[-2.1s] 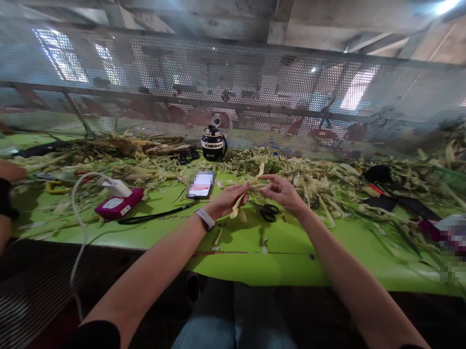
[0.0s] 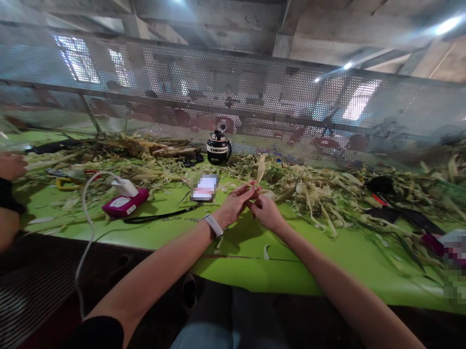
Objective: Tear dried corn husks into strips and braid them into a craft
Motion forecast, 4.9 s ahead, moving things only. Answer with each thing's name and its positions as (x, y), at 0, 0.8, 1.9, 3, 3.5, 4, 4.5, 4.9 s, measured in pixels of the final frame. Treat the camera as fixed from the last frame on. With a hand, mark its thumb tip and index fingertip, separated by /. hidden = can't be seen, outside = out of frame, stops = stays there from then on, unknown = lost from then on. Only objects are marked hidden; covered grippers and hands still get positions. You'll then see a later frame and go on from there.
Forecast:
dried corn husk braid: (256, 188) (251, 193) (260, 209) (253, 198) (255, 200) (254, 196) (251, 190) (247, 189)
left hand: (258, 191)/(256, 184) (251, 191)/(251, 187) (263, 211)/(260, 212) (254, 197)/(251, 194) (258, 200)/(254, 198) (255, 194)/(254, 193) (253, 189)/(248, 186) (252, 188)/(246, 185)
right hand: (248, 205)/(247, 202) (246, 207)/(254, 213) (259, 189)/(266, 203) (252, 204)/(261, 210) (252, 206)/(259, 211) (254, 203)/(261, 208) (240, 208)/(247, 213) (246, 208)/(249, 212)

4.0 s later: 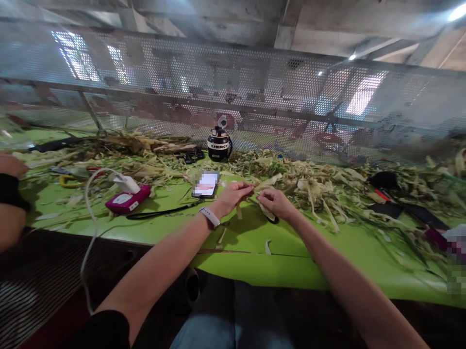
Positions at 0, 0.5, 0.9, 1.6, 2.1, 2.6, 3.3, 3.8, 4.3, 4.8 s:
dried corn husk braid: (255, 192) (251, 186) (248, 186) (256, 191) (258, 192) (259, 192) (252, 189) (246, 188) (260, 191) (256, 187)
left hand: (256, 191)/(255, 189) (254, 185)/(249, 183) (253, 184)/(247, 182) (254, 193)/(254, 190) (258, 199)/(255, 190) (260, 197)/(256, 191) (252, 190)/(248, 187) (245, 187)/(244, 187) (261, 197)/(262, 197) (254, 190)/(250, 187)
right hand: (255, 200)/(262, 205) (240, 205)/(248, 209) (247, 205)/(250, 208) (260, 191)/(263, 191) (262, 190)/(264, 190) (263, 190)/(265, 190) (256, 192)/(262, 184) (251, 201)/(251, 203) (263, 187)/(262, 191) (263, 186)/(267, 184)

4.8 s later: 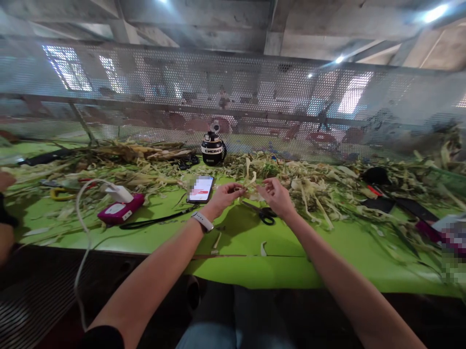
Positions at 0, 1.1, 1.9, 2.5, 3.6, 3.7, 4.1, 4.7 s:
left hand: (248, 192)/(244, 190) (248, 195)/(244, 195) (245, 189)/(243, 191) (247, 191)/(238, 190) (253, 194)/(244, 189) (253, 195)/(244, 188) (254, 197)/(246, 191) (255, 201)/(251, 193)
right hand: (257, 187)/(261, 185) (254, 192)/(254, 194) (256, 194)/(257, 192) (267, 191)/(259, 176) (252, 196)/(255, 205) (252, 196)/(255, 203) (255, 197)/(257, 201) (249, 199)/(257, 196)

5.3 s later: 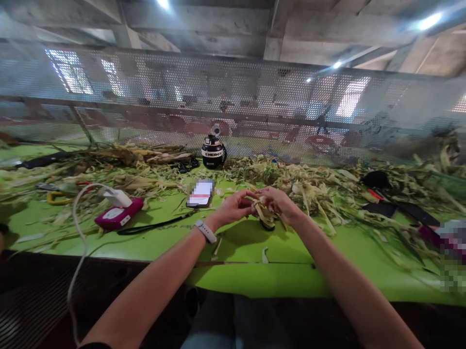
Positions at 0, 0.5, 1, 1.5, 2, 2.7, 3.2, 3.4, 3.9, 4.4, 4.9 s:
dried corn husk braid: (258, 203) (255, 203) (258, 204) (257, 203) (261, 205) (259, 205) (259, 203) (254, 195) (248, 193) (242, 196) (248, 197)
left hand: (258, 211)/(257, 202) (253, 206)/(254, 199) (253, 207)/(254, 199) (253, 203)/(256, 195) (258, 211)/(261, 203) (260, 211)/(261, 200) (259, 208)/(258, 201) (253, 198)/(249, 191) (251, 192)/(246, 186) (248, 192)/(244, 183) (252, 195)/(246, 186)
right hand: (258, 197)/(257, 196) (261, 204)/(256, 202) (258, 204)/(257, 205) (256, 206)/(252, 201) (257, 200)/(261, 202) (261, 203)/(258, 197) (263, 191)/(263, 194) (280, 180)/(280, 182) (242, 209)/(247, 215) (241, 222)/(247, 226) (254, 192)/(257, 207)

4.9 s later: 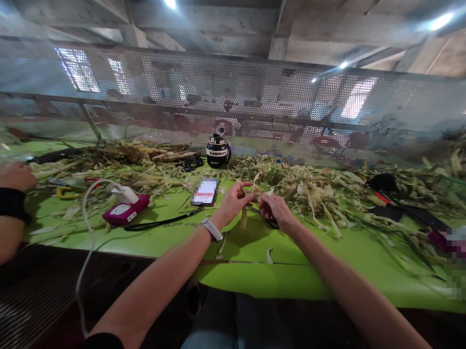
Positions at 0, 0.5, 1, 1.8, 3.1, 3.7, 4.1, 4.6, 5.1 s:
dried corn husk braid: (253, 197) (260, 204) (263, 198) (262, 202) (251, 195) (252, 194) (247, 192) (254, 193) (257, 193)
left hand: (257, 195)/(251, 185) (261, 210)/(262, 190) (261, 198)/(262, 198) (264, 209)/(263, 211) (252, 187)/(253, 186) (249, 189)/(250, 186) (248, 187)/(251, 185) (256, 198)/(257, 193) (255, 195)/(256, 187)
right hand: (259, 192)/(262, 207) (272, 187)/(270, 192) (266, 191)/(260, 192) (260, 190)/(257, 199) (246, 203)/(254, 215) (253, 205)/(259, 215) (259, 196)/(263, 206) (257, 194)/(260, 204) (261, 191)/(262, 202)

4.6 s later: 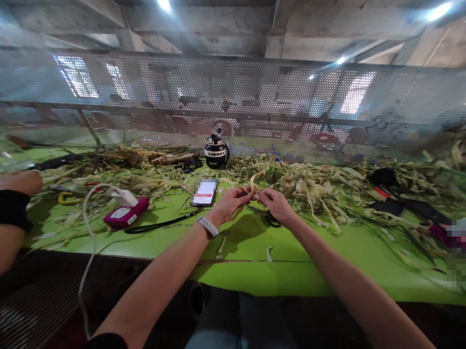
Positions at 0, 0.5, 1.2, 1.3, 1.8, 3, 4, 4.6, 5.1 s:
dried corn husk braid: (253, 192) (256, 192) (258, 197) (258, 196) (261, 197) (257, 198) (259, 199) (260, 194) (253, 195)
left hand: (255, 197)/(255, 192) (253, 194)/(254, 186) (258, 199)/(255, 199) (259, 202)/(256, 201) (258, 201)/(262, 206) (257, 197)/(256, 198) (257, 198)/(261, 197) (254, 198)/(258, 190) (259, 193)/(256, 195)
right hand: (256, 193)/(259, 203) (260, 190)/(261, 200) (261, 190)/(263, 197) (259, 191)/(263, 198) (258, 191)/(263, 197) (270, 182)/(259, 200) (261, 199)/(264, 204) (264, 195)/(267, 202) (257, 197)/(262, 204)

